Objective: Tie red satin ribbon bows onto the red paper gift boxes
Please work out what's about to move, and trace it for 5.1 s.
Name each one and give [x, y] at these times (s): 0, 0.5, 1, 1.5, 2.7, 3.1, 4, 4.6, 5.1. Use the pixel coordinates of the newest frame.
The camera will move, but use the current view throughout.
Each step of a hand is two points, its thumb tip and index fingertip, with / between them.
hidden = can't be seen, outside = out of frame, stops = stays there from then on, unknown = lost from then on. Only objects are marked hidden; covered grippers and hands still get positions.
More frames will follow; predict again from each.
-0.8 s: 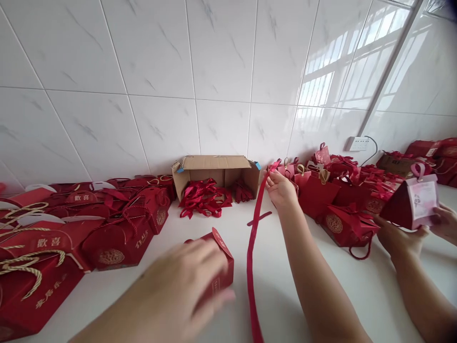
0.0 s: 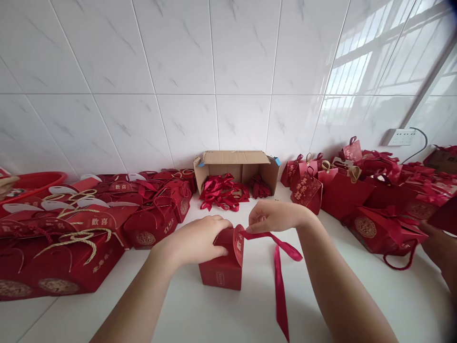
red satin ribbon: [284, 248] [281, 249] [273, 258] [238, 246] [245, 255] [245, 254] [254, 250] [217, 242] [239, 246]
right hand: [251, 232]/[263, 236] [249, 236]/[262, 236] [238, 230]/[239, 226] [263, 184]/[263, 183] [228, 219]/[234, 222] [226, 218]/[232, 223] [224, 225]/[227, 230] [272, 272]/[263, 273] [260, 260]/[261, 249]

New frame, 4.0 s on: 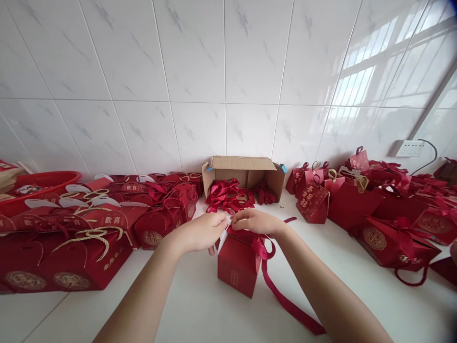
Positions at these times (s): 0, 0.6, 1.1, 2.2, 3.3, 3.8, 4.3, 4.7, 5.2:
red paper gift box: [239, 262] [241, 268] [241, 268] [278, 295] [250, 315] stops
red satin ribbon: [264, 253] [234, 240] [249, 249] [258, 266] [247, 278] [247, 278] [246, 277] [246, 276] [248, 283]
left hand: [228, 224]/[225, 232] [183, 184]/[188, 178] [230, 257]/[239, 244] [181, 304]/[164, 329] [178, 315]/[176, 292] [208, 342]/outside [200, 299]/[208, 277] [181, 287]/[185, 270] [157, 306]/[164, 271]
right hand: [233, 228]/[235, 233] [284, 275]/[274, 276] [269, 264]/[269, 253] [297, 291]/[303, 296] [320, 284]/[316, 259] [301, 308]/[275, 295] [291, 303]/[298, 312] [300, 285]/[299, 282] [313, 285]/[311, 276]

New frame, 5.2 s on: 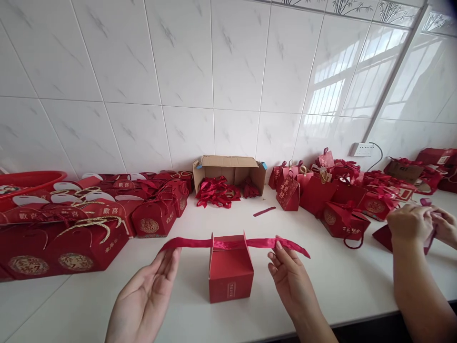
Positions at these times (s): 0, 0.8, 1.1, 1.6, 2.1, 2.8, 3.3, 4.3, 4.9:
red satin ribbon: [229, 244] [228, 245] [229, 247] [231, 245] [230, 244] [234, 217] [231, 215] [231, 248] [229, 248]
left hand: [158, 267]/[162, 246] [190, 196]/[187, 190] [208, 186]/[208, 180] [212, 193]/[212, 187] [209, 180]/[217, 181] [238, 195]/[235, 203] [221, 197]/[226, 193] [168, 254]/[172, 249] [200, 255]/[200, 265]
right hand: [276, 243]/[277, 240] [266, 202]/[265, 209] [253, 192]/[253, 205] [260, 184]/[256, 197] [257, 182]/[252, 193] [236, 202]/[229, 203] [249, 202]/[233, 207] [303, 253]/[304, 263] [297, 221]/[295, 225]

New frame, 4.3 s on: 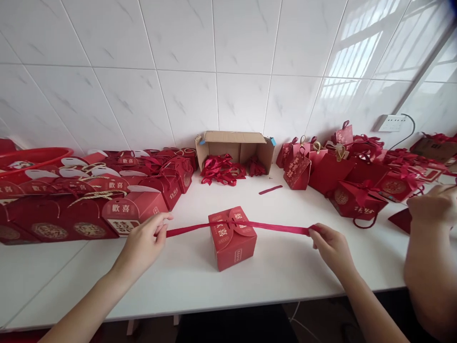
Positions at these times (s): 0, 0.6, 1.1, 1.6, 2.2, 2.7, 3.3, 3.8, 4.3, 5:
red satin ribbon: [233, 224] [231, 224] [229, 223] [228, 211] [234, 224] [226, 222] [226, 220] [232, 229] stops
left hand: [170, 228]/[175, 223] [202, 230]/[203, 238] unknown
right hand: [307, 231]/[307, 240] [305, 200]/[302, 203] [307, 166]/[304, 166] [243, 129]/[245, 144] [229, 248]/[217, 219] [223, 247]/[221, 224] [244, 227]/[247, 226] [257, 228]/[267, 233] [270, 229]/[268, 243] [267, 189]/[258, 187]

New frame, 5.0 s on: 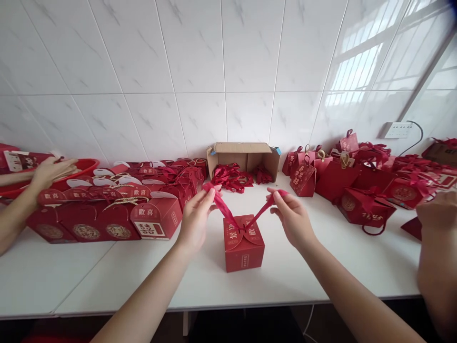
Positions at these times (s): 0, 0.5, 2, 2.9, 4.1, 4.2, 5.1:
red satin ribbon: [242, 227] [243, 215] [246, 227] [242, 232] [241, 234] [241, 229] [237, 210]
left hand: [214, 191]/[221, 191] [235, 162]/[243, 153] [245, 242]/[239, 238] [237, 233]/[217, 242] [231, 237]/[223, 242] [232, 232]/[225, 235] [232, 156]/[235, 153]
right hand: [275, 194]/[266, 192] [258, 164]/[240, 171] [250, 238]/[246, 235] [249, 243]/[242, 224] [262, 225]/[264, 224] [267, 223]/[269, 223] [245, 162]/[232, 171]

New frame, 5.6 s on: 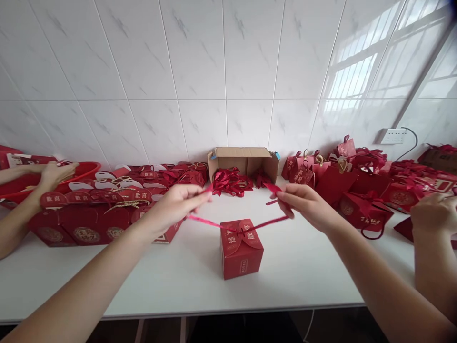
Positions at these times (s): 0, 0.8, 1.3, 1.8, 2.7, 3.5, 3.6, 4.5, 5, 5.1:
red paper gift box: [241, 249] [247, 252] [251, 251] [252, 251] [252, 251] [248, 259] stops
red satin ribbon: [239, 231] [246, 237] [250, 238] [260, 221] [250, 232] [253, 226] [250, 226] [242, 232] [246, 231] [247, 229]
left hand: [214, 195]/[211, 204] [236, 229]/[225, 243] [238, 233]/[224, 242] [262, 231]/[258, 224] [232, 226]/[223, 231] [261, 216]/[262, 212] [252, 217]/[253, 218] [242, 235]/[244, 229] [244, 230]/[245, 225] [244, 230]/[245, 226]
right hand: [277, 195]/[275, 205] [259, 236]/[274, 245] [271, 234]/[284, 245] [271, 217]/[267, 225] [257, 229]/[257, 235] [248, 236]/[248, 243] [248, 233]/[249, 244] [248, 239]/[242, 232] [249, 232]/[248, 244] [249, 230]/[249, 245]

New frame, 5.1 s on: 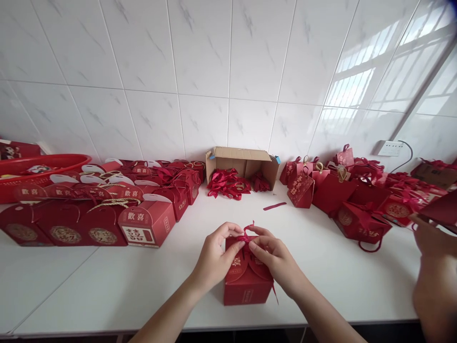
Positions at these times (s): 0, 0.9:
red satin ribbon: [246, 238] [253, 250]
left hand: [242, 240]/[243, 235] [246, 244]/[251, 245]
right hand: [248, 241]/[247, 256] [259, 244]/[252, 252]

